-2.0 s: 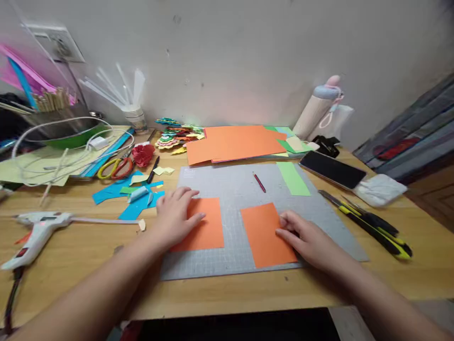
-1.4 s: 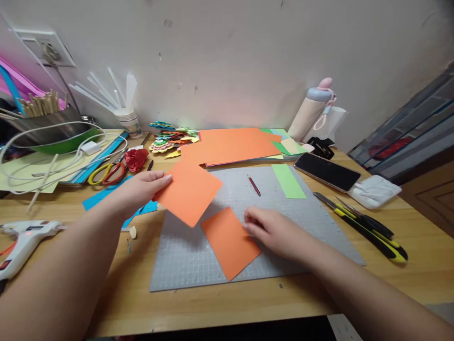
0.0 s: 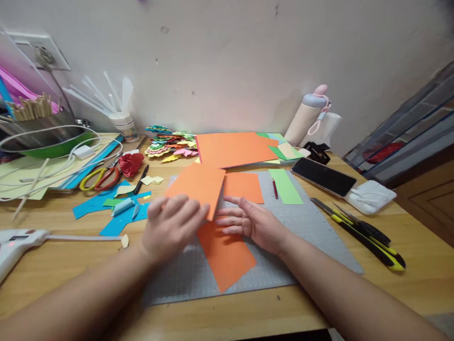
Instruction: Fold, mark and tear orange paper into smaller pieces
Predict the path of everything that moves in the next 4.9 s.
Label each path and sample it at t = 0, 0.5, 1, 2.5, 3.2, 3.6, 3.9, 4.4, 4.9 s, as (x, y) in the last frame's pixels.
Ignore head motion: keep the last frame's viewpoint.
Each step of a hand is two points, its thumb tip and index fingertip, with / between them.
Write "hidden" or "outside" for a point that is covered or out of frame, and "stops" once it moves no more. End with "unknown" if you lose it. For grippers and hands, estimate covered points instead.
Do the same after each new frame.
small orange paper rectangle: (227, 254) (227, 254) (227, 254) (227, 254) (221, 251) (200, 216) (191, 201) stops
larger orange paper sheet: (196, 192) (214, 214) (232, 242) (191, 197) (172, 187) (207, 210) (221, 220) (222, 224) (218, 217)
left hand: (197, 214)/(208, 210) (216, 262)/(230, 256) (195, 223)/(180, 187) (169, 212)/(157, 207) (152, 203)/(138, 200) (184, 225)/(188, 224) (194, 240)/(201, 244) (203, 234)/(202, 239) (199, 225)/(194, 226)
right hand: (236, 200)/(223, 201) (238, 210)/(233, 203) (243, 218)/(236, 213) (222, 249)/(219, 213) (216, 232)/(223, 223) unknown

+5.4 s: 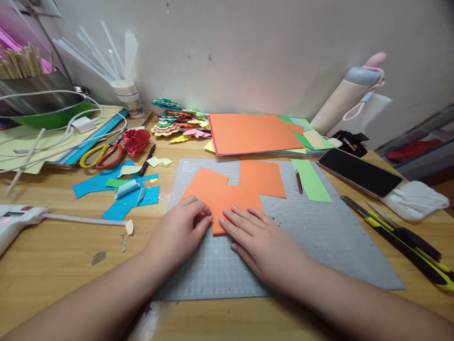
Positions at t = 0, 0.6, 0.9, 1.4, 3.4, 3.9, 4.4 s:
left hand: (208, 217)/(209, 220) (212, 226)/(214, 216) (213, 227)/(216, 215) (214, 228)/(217, 215) (214, 223)/(216, 217) (212, 221)/(216, 217) (216, 216)/(208, 231)
right hand: (234, 241)/(219, 223) (231, 254)/(217, 231) stops

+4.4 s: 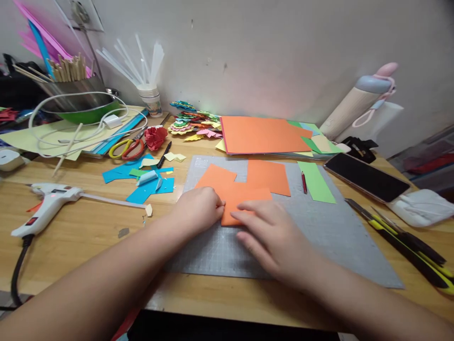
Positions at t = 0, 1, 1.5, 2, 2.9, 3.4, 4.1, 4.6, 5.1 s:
larger orange paper sheet: (245, 204) (247, 203) (248, 204) (246, 204) (249, 206) (241, 188) (237, 254) (233, 258) (237, 254)
left hand: (224, 205)/(216, 217) (226, 207)/(218, 210) (227, 206)/(219, 209) (226, 205)/(218, 210) (239, 224)/(239, 219) (224, 183)/(224, 180) (234, 218)/(237, 225) (230, 227)/(227, 232) (231, 221)/(228, 228)
right hand: (239, 236)/(231, 217) (229, 240)/(223, 224) (243, 236)/(236, 223) (289, 236)/(279, 243) (249, 196)/(242, 179) (258, 189)/(252, 179) (241, 215)/(245, 219) (243, 226)/(247, 231) (247, 219)/(252, 224)

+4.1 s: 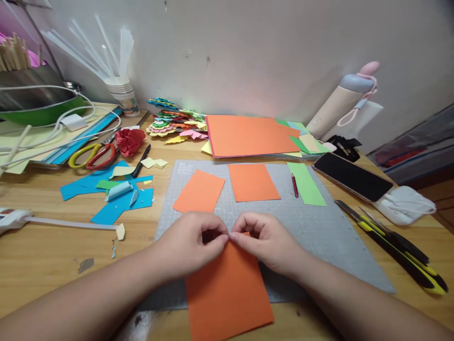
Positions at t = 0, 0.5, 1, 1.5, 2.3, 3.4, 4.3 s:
larger orange paper sheet: (227, 286) (223, 293) (227, 288) (234, 282) (224, 261) (226, 209) (250, 197)
left hand: (223, 238)/(227, 245) (219, 249)/(215, 258) (219, 243)/(217, 253) (212, 240)/(211, 247) (227, 228)/(218, 230) (207, 190)/(207, 178) (187, 180)/(220, 181)
right hand: (231, 235)/(235, 239) (233, 249)/(238, 255) (238, 240)/(244, 246) (241, 233)/(249, 239) (245, 220)/(247, 223) (251, 214)/(236, 208) (253, 215)/(240, 191)

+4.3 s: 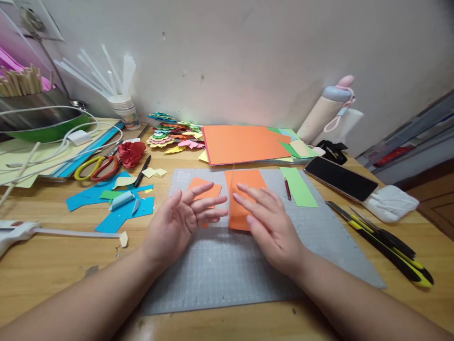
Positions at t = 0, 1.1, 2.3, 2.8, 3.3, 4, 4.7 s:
larger orange paper sheet: (243, 201) (227, 223) (230, 244) (225, 248) (227, 283) (216, 261) (223, 286)
left hand: (186, 187)/(216, 187) (206, 196)/(204, 207) (210, 209)/(212, 213) (219, 221)/(216, 200) (228, 241)/(225, 249) (217, 221)/(206, 228) (220, 242)/(220, 248)
right hand: (247, 217)/(234, 196) (240, 212)/(231, 201) (240, 214)/(238, 215) (256, 207)/(245, 202) (232, 245)/(234, 251) (253, 227)/(251, 227) (228, 243)/(239, 250)

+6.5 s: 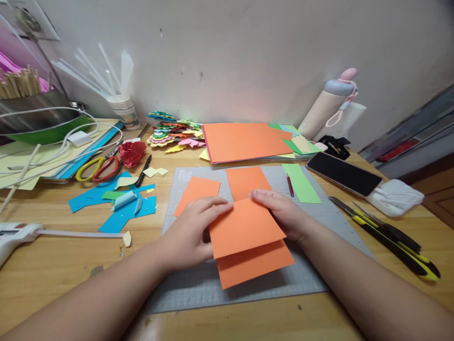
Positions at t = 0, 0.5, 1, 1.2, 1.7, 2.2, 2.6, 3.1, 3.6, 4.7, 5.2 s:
larger orange paper sheet: (248, 241) (237, 238) (254, 262) (255, 265) (259, 270) (261, 250) (263, 244) (256, 207) (251, 183) stops
orange paper piece with torn edge: hidden hidden hidden hidden hidden hidden hidden (227, 224) (223, 224) (220, 225) (211, 201)
left hand: (230, 245)/(237, 209) (198, 195)/(189, 172) (230, 241)/(238, 225) (230, 240)/(240, 222) (232, 237)/(240, 221) (229, 237)/(238, 219) (227, 237)/(233, 212) (228, 234)/(232, 211) (219, 224)/(222, 211) (194, 215)/(201, 188) (203, 214)/(208, 208)
right hand: (252, 192)/(251, 203) (258, 228)/(234, 211) (275, 225)/(270, 221) (283, 229)/(288, 232) (291, 240)/(295, 238) (299, 237)/(307, 236) (295, 246)/(302, 244) unknown

